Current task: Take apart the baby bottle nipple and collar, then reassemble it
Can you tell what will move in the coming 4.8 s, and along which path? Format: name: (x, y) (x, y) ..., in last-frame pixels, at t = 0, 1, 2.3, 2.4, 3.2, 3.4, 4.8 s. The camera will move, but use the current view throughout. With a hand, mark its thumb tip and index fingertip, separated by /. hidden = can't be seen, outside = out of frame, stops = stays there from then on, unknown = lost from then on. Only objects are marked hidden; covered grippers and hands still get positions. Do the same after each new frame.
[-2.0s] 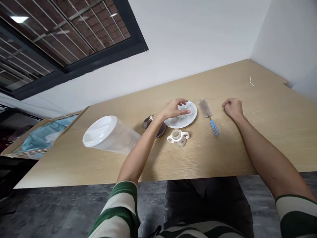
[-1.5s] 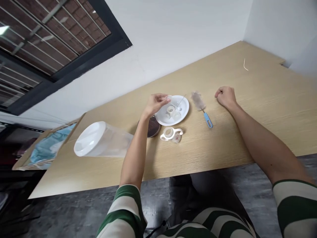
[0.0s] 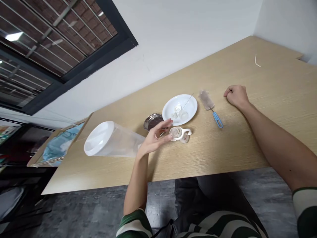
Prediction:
white bottle collar ring: (178, 109) (178, 109) (177, 105) (174, 101) (158, 87) (149, 85) (150, 85)
clear silicone nipple: (174, 116) (172, 114) (177, 104) (174, 100) (160, 86) (152, 84) (154, 84)
left hand: (172, 135)/(172, 121) (172, 108)/(170, 105) (179, 108)/(179, 101) (177, 104)/(176, 94) (165, 95)/(160, 75) (157, 94)/(148, 72) (161, 93)/(143, 73)
right hand: (229, 94)/(224, 97) (230, 95)/(223, 96) (229, 95)/(223, 96) (229, 95)/(223, 96) (171, 79)/(174, 78) (155, 90)/(157, 79) (157, 89)/(161, 81)

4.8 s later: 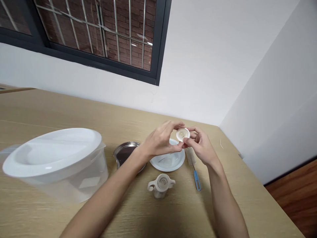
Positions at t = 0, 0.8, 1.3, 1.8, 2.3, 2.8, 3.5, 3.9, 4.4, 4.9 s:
white bottle collar ring: (183, 135) (183, 137) (187, 161) (161, 183) (162, 186) (164, 181) (164, 183) stops
clear silicone nipple: (183, 134) (183, 136) (193, 161) (166, 180) hidden hidden hidden (169, 179) stops
left hand: (182, 141)/(185, 126) (185, 144)/(185, 129) (186, 183)/(188, 140) (172, 195)/(169, 179) (170, 195)/(169, 179) (170, 198)/(165, 172) (170, 197)/(170, 178) (170, 199)/(169, 174) (170, 200)/(168, 174) (171, 197)/(167, 171)
right hand: (183, 138)/(184, 133) (188, 132)/(188, 134) (190, 161)/(181, 156) (165, 189)/(158, 175) (169, 185)/(156, 191) (165, 192)/(162, 180) (154, 182)/(173, 183) (166, 188)/(170, 182) (163, 195)/(162, 178) unknown

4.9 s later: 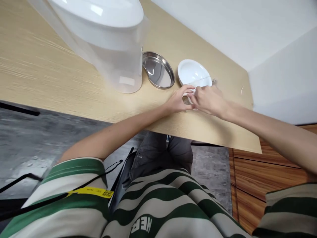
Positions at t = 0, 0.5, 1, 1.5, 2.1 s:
white bottle collar ring: (195, 98) (195, 98) (195, 100) (192, 92) (192, 97)
clear silicone nipple: (199, 96) (199, 96) (197, 96) (196, 83) (194, 93)
clear bottle cap: (193, 84) (193, 84) (193, 84) (200, 82) (211, 78)

